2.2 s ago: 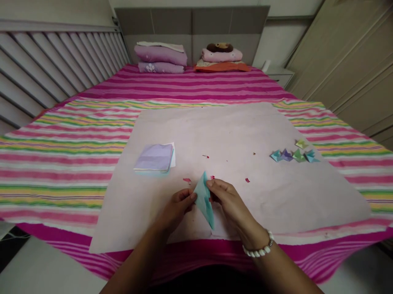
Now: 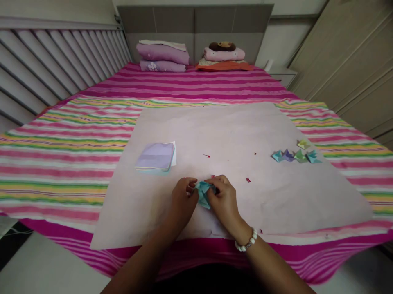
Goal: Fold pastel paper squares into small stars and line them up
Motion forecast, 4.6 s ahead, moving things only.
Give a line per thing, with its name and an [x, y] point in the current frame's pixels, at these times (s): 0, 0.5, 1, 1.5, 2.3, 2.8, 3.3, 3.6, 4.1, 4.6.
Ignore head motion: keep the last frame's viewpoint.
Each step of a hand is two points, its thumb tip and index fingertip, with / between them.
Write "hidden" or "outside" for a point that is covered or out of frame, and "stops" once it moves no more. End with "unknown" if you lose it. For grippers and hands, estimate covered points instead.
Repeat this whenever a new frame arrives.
light blue origami paper: [203, 194] [203, 194] [203, 195] [205, 195] [200, 181] [202, 184] [204, 184] [206, 186] stops
left hand: [197, 191]/[197, 182] [198, 193]/[202, 184] [196, 197]/[198, 182] [201, 201]/[204, 187] [205, 192]/[201, 197] [200, 185]/[195, 173] [201, 191]/[186, 189] [202, 192]/[188, 188] [201, 193]/[193, 185] [198, 193]/[197, 181]
right hand: [211, 188]/[202, 183] [206, 186]/[200, 183] [210, 193]/[201, 187] [209, 192]/[204, 186] [200, 193]/[202, 199] [202, 196]/[202, 204] [213, 192]/[220, 173] [214, 190]/[215, 188] [216, 193]/[215, 198] [215, 193]/[215, 192]

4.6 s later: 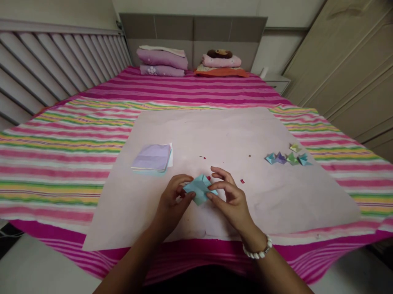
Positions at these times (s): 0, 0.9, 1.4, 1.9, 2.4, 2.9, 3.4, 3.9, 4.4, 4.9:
left hand: [193, 193]/[192, 181] [192, 192]/[195, 189] [190, 194]/[196, 194] [191, 193]/[197, 191] [191, 193]/[197, 189] [196, 197]/[202, 195] [194, 192]/[199, 192] [198, 194]/[199, 191] [199, 193]/[200, 190] [199, 196]/[199, 188]
right hand: [209, 193]/[209, 191] [208, 193]/[209, 191] [206, 198]/[207, 183] [205, 198]/[206, 187] [207, 196]/[205, 190] [209, 198]/[204, 196] [212, 194]/[206, 197] [206, 192]/[205, 181] [204, 191]/[206, 192] [205, 193]/[206, 189]

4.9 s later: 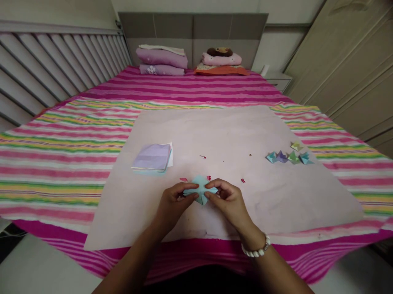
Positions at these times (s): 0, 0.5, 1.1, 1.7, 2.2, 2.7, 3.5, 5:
left hand: [199, 195]/[199, 188] [198, 194]/[199, 190] [199, 194]/[199, 195] [189, 185]/[194, 190] [197, 191]/[198, 186] [195, 189]/[189, 187] [196, 193]/[193, 189] [201, 190]/[197, 183]
right hand: [205, 192]/[207, 188] [207, 192]/[202, 185] [204, 192]/[204, 195] [210, 189]/[211, 193] [208, 188]/[207, 191] [203, 192]/[206, 197] [204, 188]/[207, 197] [205, 188]/[202, 187]

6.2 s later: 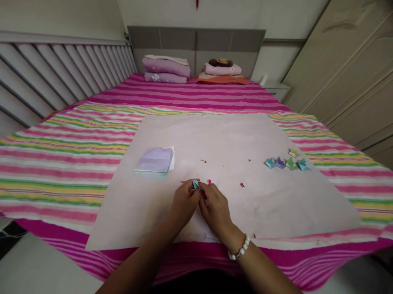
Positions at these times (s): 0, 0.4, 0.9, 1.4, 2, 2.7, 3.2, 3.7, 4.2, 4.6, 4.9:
light blue origami paper: [196, 186] [201, 186] [207, 186] [208, 186] [208, 195] [205, 198] [202, 198] [203, 195] [199, 196] [201, 195] [199, 190]
left hand: [198, 191]/[203, 186] [199, 188]/[202, 188] [203, 191]/[205, 184] [204, 194]/[201, 178] [204, 200]/[206, 189] [198, 198]/[201, 191] [197, 196]/[194, 181] [204, 207]/[200, 193] [196, 199]/[195, 180] [195, 197]/[197, 187] [194, 193]/[197, 190]
right hand: [203, 192]/[196, 183] [207, 191]/[202, 180] [210, 189]/[206, 180] [210, 184]/[209, 187] [204, 193]/[206, 193] [204, 196]/[203, 189] [205, 198]/[203, 186] [204, 194]/[202, 183] [204, 197]/[197, 189] [202, 199]/[197, 187] [199, 191]/[200, 178]

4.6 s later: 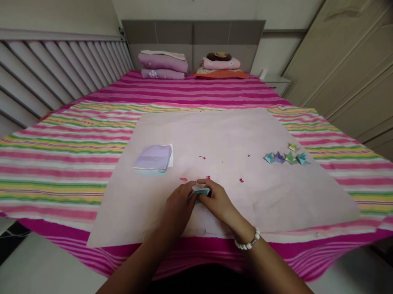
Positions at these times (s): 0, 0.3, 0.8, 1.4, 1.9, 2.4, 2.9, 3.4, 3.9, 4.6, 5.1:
light blue origami paper: [200, 191] [197, 187] [196, 191] [201, 191] [198, 181] [199, 183] [197, 187] [198, 189] [196, 182] [193, 182] [193, 183]
left hand: [193, 194]/[196, 183] [192, 189]/[195, 186] [192, 190]/[195, 181] [198, 190]/[201, 185] [199, 188]/[196, 183] [196, 186]/[188, 177] [199, 189]/[201, 194] [201, 186]/[201, 188] [201, 186]/[197, 193] [200, 188]/[196, 196] [200, 188]/[198, 192]
right hand: [201, 196]/[195, 183] [197, 188]/[199, 175] [201, 189]/[195, 179] [201, 187]/[203, 181] [208, 182]/[200, 182] [200, 188]/[201, 189] [203, 187]/[199, 182] [200, 186]/[203, 178] [200, 187]/[199, 200] [198, 190]/[198, 200] [197, 190]/[199, 200]

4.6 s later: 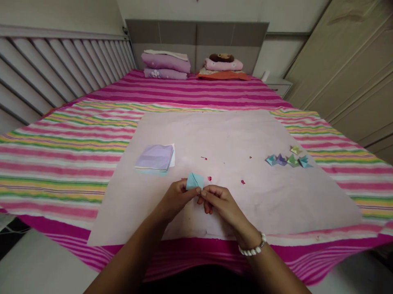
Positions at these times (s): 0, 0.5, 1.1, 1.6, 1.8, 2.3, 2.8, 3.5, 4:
light blue origami paper: [195, 182] [195, 183] [196, 187] [194, 188] [193, 190] [197, 190] [198, 190] stops
left hand: [202, 189]/[198, 196] [202, 189]/[199, 193] [199, 182]/[197, 175] [207, 191]/[200, 193] [203, 185]/[198, 193] [201, 184]/[201, 189] [204, 191]/[198, 198] [198, 189]/[193, 185] [196, 189]/[192, 186]
right hand: [200, 190]/[200, 201] [199, 191]/[201, 200] [199, 194]/[201, 203] [198, 196]/[197, 207] [197, 198]/[198, 209] [198, 196]/[198, 207] [206, 187]/[208, 197] [205, 191]/[207, 183] [205, 191]/[208, 188]

